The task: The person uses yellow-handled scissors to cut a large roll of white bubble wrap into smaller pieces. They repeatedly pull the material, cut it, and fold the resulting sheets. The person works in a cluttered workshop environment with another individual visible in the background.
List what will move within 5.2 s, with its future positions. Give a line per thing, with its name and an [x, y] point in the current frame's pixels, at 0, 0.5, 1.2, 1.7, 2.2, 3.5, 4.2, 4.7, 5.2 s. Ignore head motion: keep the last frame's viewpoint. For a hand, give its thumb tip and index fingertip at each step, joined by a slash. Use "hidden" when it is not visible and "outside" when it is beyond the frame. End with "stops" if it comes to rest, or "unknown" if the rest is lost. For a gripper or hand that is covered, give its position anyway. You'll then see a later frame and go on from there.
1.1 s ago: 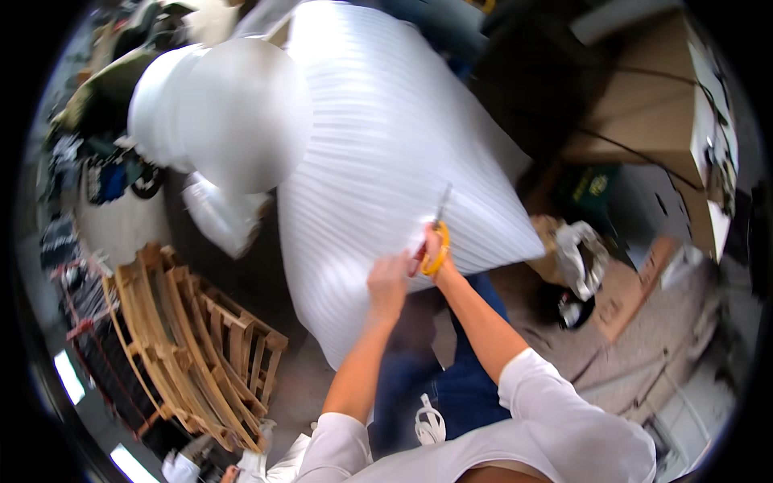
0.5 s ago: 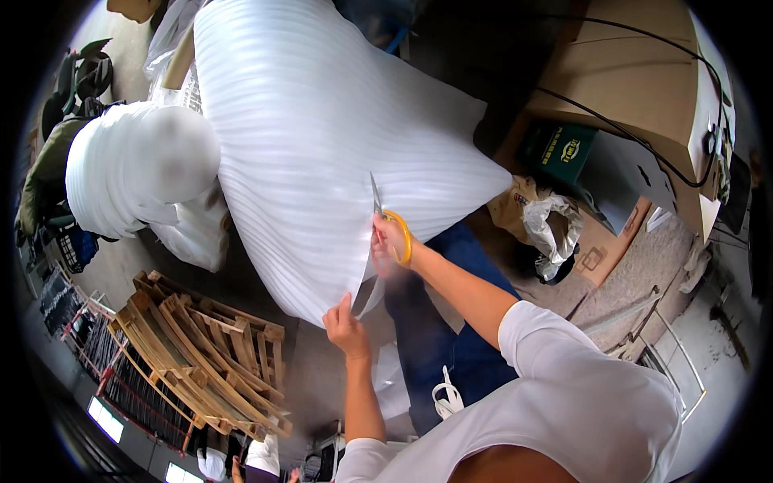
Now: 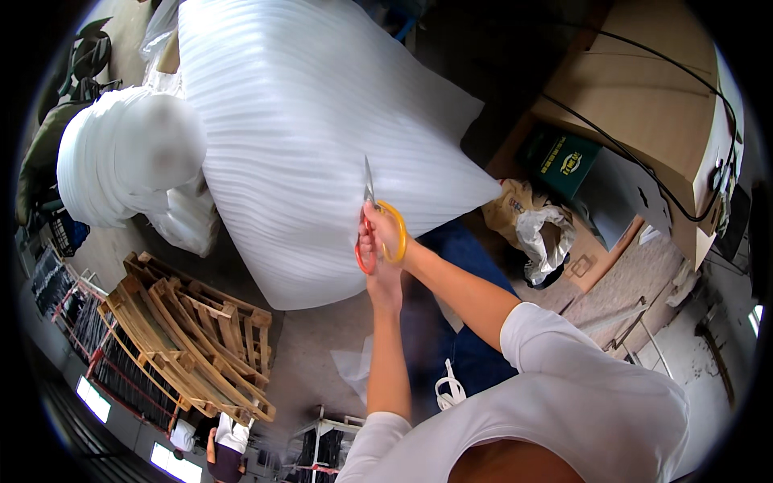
scissors with yellow and red handles: [376, 221] [376, 189] [376, 197] [378, 189] [383, 163] [555, 53] [628, 324] [714, 196] [746, 220]
white foam wrap sheet: [386, 157] [386, 142] [388, 146] [392, 145] [405, 163] [427, 164] [523, 416] [737, 239] hidden
large length of white foam wrap: [278, 145] [278, 137] [278, 132] [286, 131] [284, 140] [295, 107] [371, 349] [371, 349] hidden
left hand: [378, 254]/[374, 236] [353, 191]/[364, 187] [337, 208]/[364, 194] [338, 218]/[360, 200] [331, 277]/[344, 255] [297, 307]/[301, 297] [476, 453]/[464, 431] unknown
right hand: [366, 200]/[364, 219] [366, 167]/[360, 188] [370, 177]/[359, 199] [374, 162]/[365, 184] [376, 139]/[369, 159] [545, 31]/[535, 42] [625, 280]/[621, 264] [696, 171]/[704, 177] unknown

